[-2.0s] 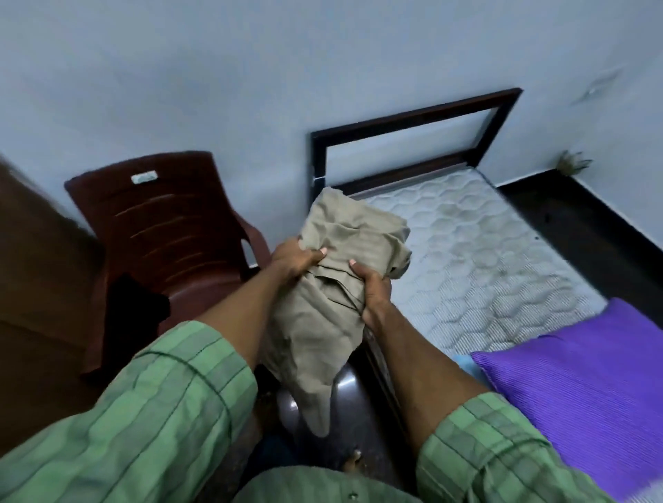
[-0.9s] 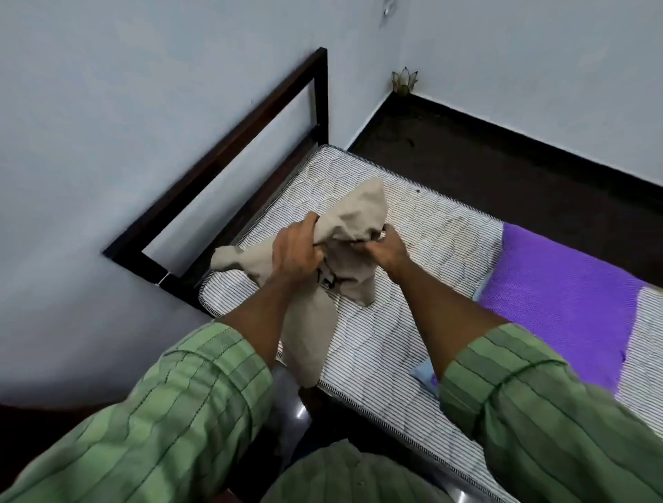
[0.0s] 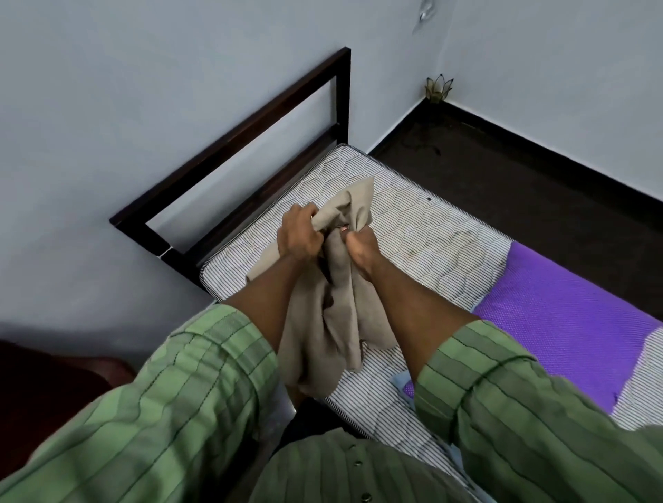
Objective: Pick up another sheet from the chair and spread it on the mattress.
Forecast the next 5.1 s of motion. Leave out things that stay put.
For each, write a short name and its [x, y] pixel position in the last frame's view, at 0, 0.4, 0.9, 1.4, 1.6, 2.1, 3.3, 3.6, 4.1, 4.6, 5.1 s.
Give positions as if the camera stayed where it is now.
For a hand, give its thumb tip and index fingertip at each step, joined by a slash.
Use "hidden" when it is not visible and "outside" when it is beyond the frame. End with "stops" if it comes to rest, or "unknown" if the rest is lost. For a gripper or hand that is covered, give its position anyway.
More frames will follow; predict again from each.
beige sheet: [331, 288] [354, 217] [344, 274] [337, 270] [332, 271] [338, 280] [343, 284] [346, 278] [339, 283] [345, 286] [345, 276]
left hand: [313, 233]/[317, 220] [354, 153]/[366, 146] [352, 288]/[332, 253] [335, 253]/[338, 254] [342, 249]/[337, 257] [345, 254]/[350, 254] [352, 241]/[353, 247] [357, 226]/[362, 236] [355, 236]/[349, 247] [363, 250]/[360, 248] [350, 212]/[353, 222]
right hand: [341, 230]/[341, 232] [378, 177]/[380, 167] [357, 261]/[357, 266] [369, 240]/[356, 242] [364, 249]/[358, 244] [351, 249]/[347, 248] [376, 255]/[366, 260] [357, 248]/[351, 246] [343, 263]/[349, 265] [364, 255]/[360, 259] [366, 252]/[359, 252]

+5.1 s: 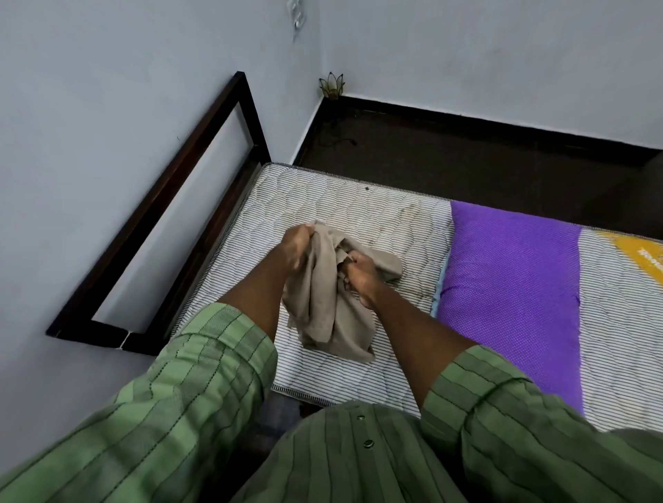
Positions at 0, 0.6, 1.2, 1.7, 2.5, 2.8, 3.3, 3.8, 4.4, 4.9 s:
beige sheet: [331, 290] [327, 276] [325, 281] [328, 280] [334, 293] [330, 273] [317, 200] [313, 253] [311, 267] [311, 267]
left hand: [313, 228]/[321, 236] [328, 230]/[304, 226] [266, 216]/[259, 210] [276, 223]/[268, 220] [311, 249]/[303, 251] [287, 209]/[289, 205] [301, 226]/[299, 212] [287, 307]/[279, 295] [291, 289]/[298, 288] [373, 288]/[377, 292]
right hand: [342, 260]/[336, 263] [385, 243]/[370, 245] [377, 284]/[397, 269] [378, 281]/[386, 280] [349, 283]/[370, 259] [363, 209]/[364, 203] [315, 213]/[324, 218] [301, 271]/[299, 271] [316, 303]/[324, 301] [378, 285]/[388, 293]

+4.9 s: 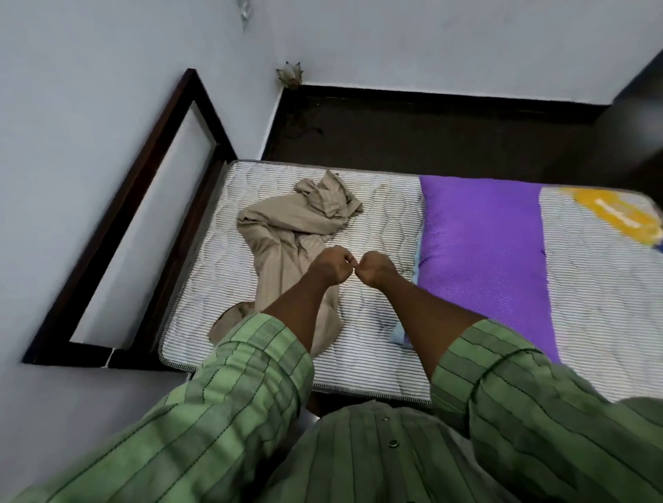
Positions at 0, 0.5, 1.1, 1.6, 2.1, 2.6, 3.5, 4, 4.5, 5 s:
purple and light blue pillow stack: [485, 264] [485, 264] [474, 265] [466, 277] [492, 283] [616, 289] [630, 299] [620, 285] stops
left hand: [349, 268]/[353, 271] [461, 282]/[460, 279] [472, 262]/[426, 247] [459, 278]/[418, 266] [501, 286]/[474, 273] outside/[629, 279] outside outside [606, 341]/[583, 332] [391, 374]/[386, 361]
right hand: [354, 264]/[365, 271] [477, 281]/[485, 275] [494, 268]/[534, 275] [483, 286]/[512, 287] [543, 289]/[543, 289] outside outside outside [594, 333]/[594, 310] [397, 364]/[392, 340]

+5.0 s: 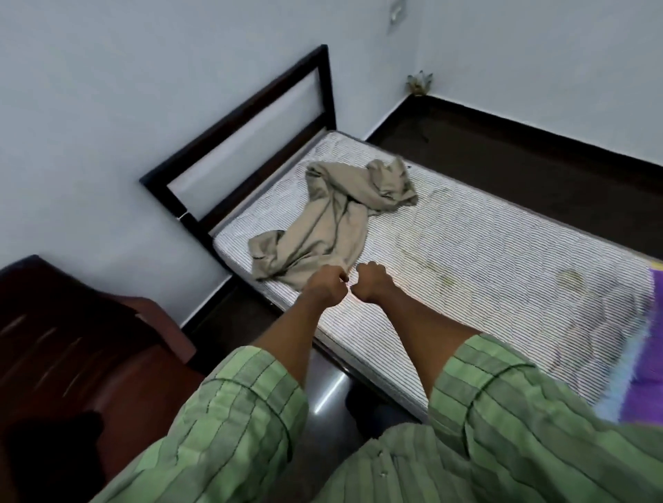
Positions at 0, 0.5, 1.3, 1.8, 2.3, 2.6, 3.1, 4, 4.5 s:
beige sheet: [331, 220] [337, 222] [366, 249] [348, 229] [345, 230] [345, 226] [335, 221] stops
left hand: [341, 289]/[344, 282] [273, 249]/[276, 247] [272, 246]/[269, 246] [290, 235]/[291, 235] [296, 200]/[279, 191] [308, 186]/[298, 189] [299, 163]/[283, 168] [285, 142]/[278, 132] [272, 110]/[272, 111]
right hand: [351, 286]/[360, 272] [284, 244]/[289, 236] [291, 265]/[294, 260] [288, 214]/[284, 218] [296, 169]/[301, 181] [313, 149]/[305, 159] [322, 131]/[312, 126] [317, 118]/[302, 118] [319, 138]/[322, 126]

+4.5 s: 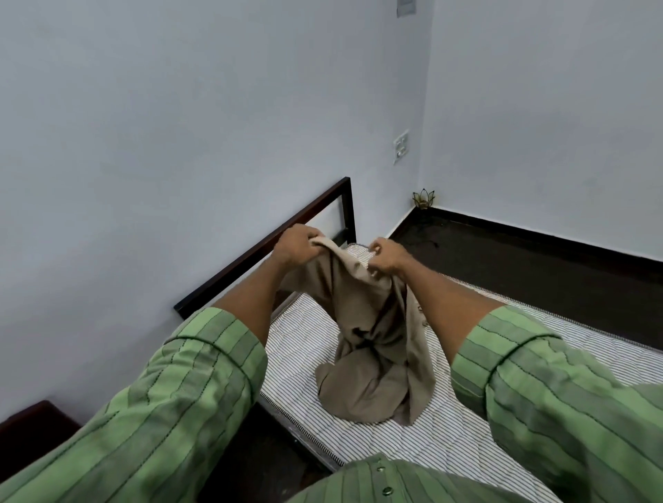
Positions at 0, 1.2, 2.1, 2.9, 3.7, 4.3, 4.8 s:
beige sheet: [368, 332] [369, 339] [373, 338] [373, 341] [371, 349] [367, 346] [365, 346]
left hand: [325, 249]/[324, 249] [322, 237]/[320, 241] [339, 239]/[344, 254] [333, 242]/[335, 238] [330, 266]/[327, 258] [321, 263]/[333, 264] [321, 270]/[333, 252]
right hand: [368, 270]/[368, 257] [345, 272]/[350, 267] [364, 248]/[352, 251] [358, 264]/[360, 255] [342, 287]/[346, 280] [339, 270]/[344, 262] [352, 256]/[352, 255]

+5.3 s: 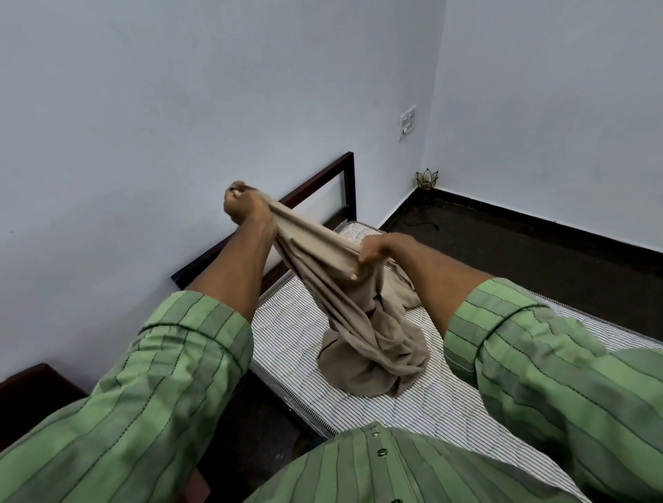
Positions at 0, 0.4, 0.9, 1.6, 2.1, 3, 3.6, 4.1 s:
beige sheet: [357, 311] [353, 315] [344, 292] [371, 311] [378, 316] [401, 302] [414, 332] [411, 335]
left hand: [244, 201]/[249, 184] [323, 245]/[318, 242] [297, 210]/[296, 217] [301, 206]/[309, 213] [355, 272]/[346, 259] [320, 204]/[324, 203] [382, 249]/[364, 205] [356, 211]/[356, 218]
right hand: [353, 278]/[367, 268] [328, 233]/[328, 230] [362, 227]/[362, 231] [393, 272]/[402, 274] [365, 264]/[371, 267] [484, 234]/[486, 232] [428, 242]/[420, 236] [395, 261]/[404, 255]

